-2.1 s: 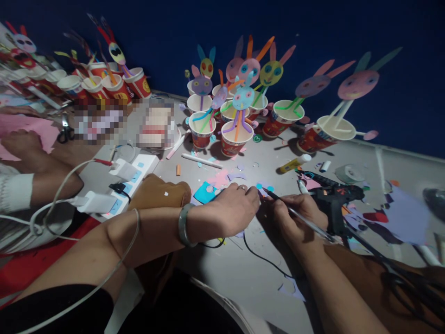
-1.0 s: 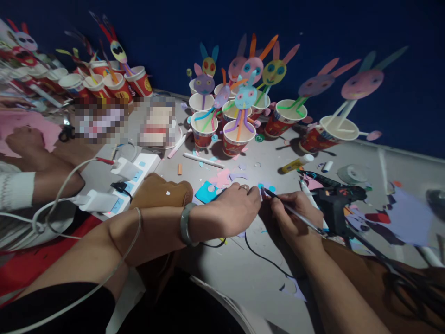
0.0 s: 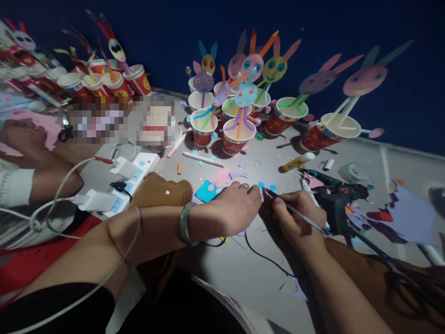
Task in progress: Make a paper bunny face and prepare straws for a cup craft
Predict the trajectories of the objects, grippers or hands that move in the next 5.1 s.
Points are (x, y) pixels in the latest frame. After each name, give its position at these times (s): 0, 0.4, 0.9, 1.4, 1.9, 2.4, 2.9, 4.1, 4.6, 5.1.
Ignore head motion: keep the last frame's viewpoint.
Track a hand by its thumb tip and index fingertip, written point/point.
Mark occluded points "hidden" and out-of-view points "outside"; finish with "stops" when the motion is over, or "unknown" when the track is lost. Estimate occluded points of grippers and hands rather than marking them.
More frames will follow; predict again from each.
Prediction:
clear pen with black grip: (296, 212) (297, 212) (311, 210) (312, 210) (311, 210) (311, 210) (312, 211) hidden hidden (345, 229)
right hand: (276, 198)/(278, 202) (275, 197)/(277, 200) (293, 198)/(297, 202) stops

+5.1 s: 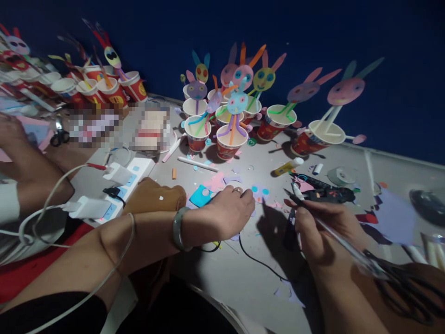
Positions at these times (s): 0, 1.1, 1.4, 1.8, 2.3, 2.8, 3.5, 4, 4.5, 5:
clear pen with black grip: (331, 232) (303, 209) stops
right hand: (298, 207)/(299, 205) (281, 198)/(284, 201) stops

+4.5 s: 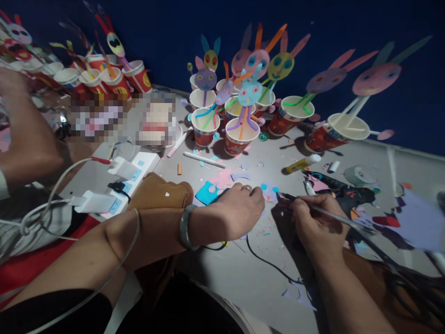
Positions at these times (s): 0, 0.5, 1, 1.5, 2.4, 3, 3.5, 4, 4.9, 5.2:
clear pen with black grip: (320, 210) (319, 210) (320, 210) (361, 231) (315, 234) (309, 227) (303, 214) stops
right hand: (294, 199)/(299, 202) (293, 200)/(297, 202) (293, 199)/(298, 202) (317, 203)/(332, 208) (283, 212)/(289, 215) (280, 207)/(285, 209) (278, 200)/(280, 200) stops

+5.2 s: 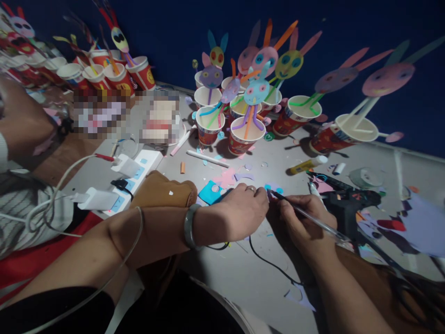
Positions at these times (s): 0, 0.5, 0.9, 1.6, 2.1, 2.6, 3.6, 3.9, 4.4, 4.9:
clear pen with black grip: (308, 216) (308, 216) (308, 216) (308, 216) (335, 226) (373, 238) (310, 215) (311, 215) (344, 217) (362, 222)
left hand: (255, 208)/(263, 200) (255, 208)/(263, 200) (255, 209)/(263, 200) (255, 208)/(263, 200) (252, 209)/(262, 201) (252, 210)/(262, 201) (256, 207)/(263, 199) (256, 208)/(261, 200) (274, 174)/(289, 164) (252, 208)/(257, 202)

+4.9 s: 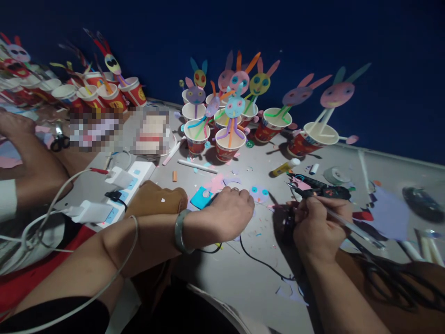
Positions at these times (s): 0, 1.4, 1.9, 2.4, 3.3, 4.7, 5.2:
clear pen with black grip: (331, 214) hidden hidden hidden (304, 207) hidden (301, 210)
left hand: (240, 210)/(245, 204) (245, 214)/(248, 204) (246, 215)/(249, 203) (245, 213)/(247, 205) (245, 215)/(248, 205) (245, 214)/(247, 207) (249, 212)/(245, 206)

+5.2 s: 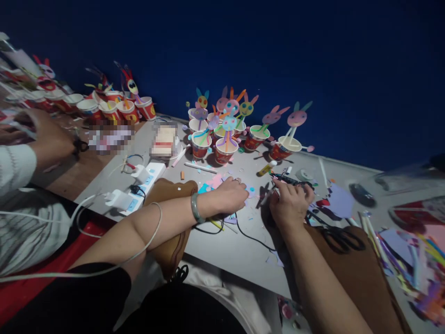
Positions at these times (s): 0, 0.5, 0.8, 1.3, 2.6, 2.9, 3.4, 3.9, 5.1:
left hand: (244, 202)/(241, 198) (230, 177)/(233, 178) (222, 172)/(224, 173) (212, 173)/(215, 171) (210, 178)/(213, 176) (209, 176)/(215, 174) (210, 178)/(213, 179) (206, 166)/(213, 167) unknown
right hand: (274, 192)/(270, 182) (270, 195)/(266, 192) (263, 194)/(261, 190) (260, 194)/(256, 192) (268, 199)/(260, 191) (262, 202)/(253, 194) (254, 206)/(245, 200) (242, 215)/(232, 213) (242, 214)/(235, 215)

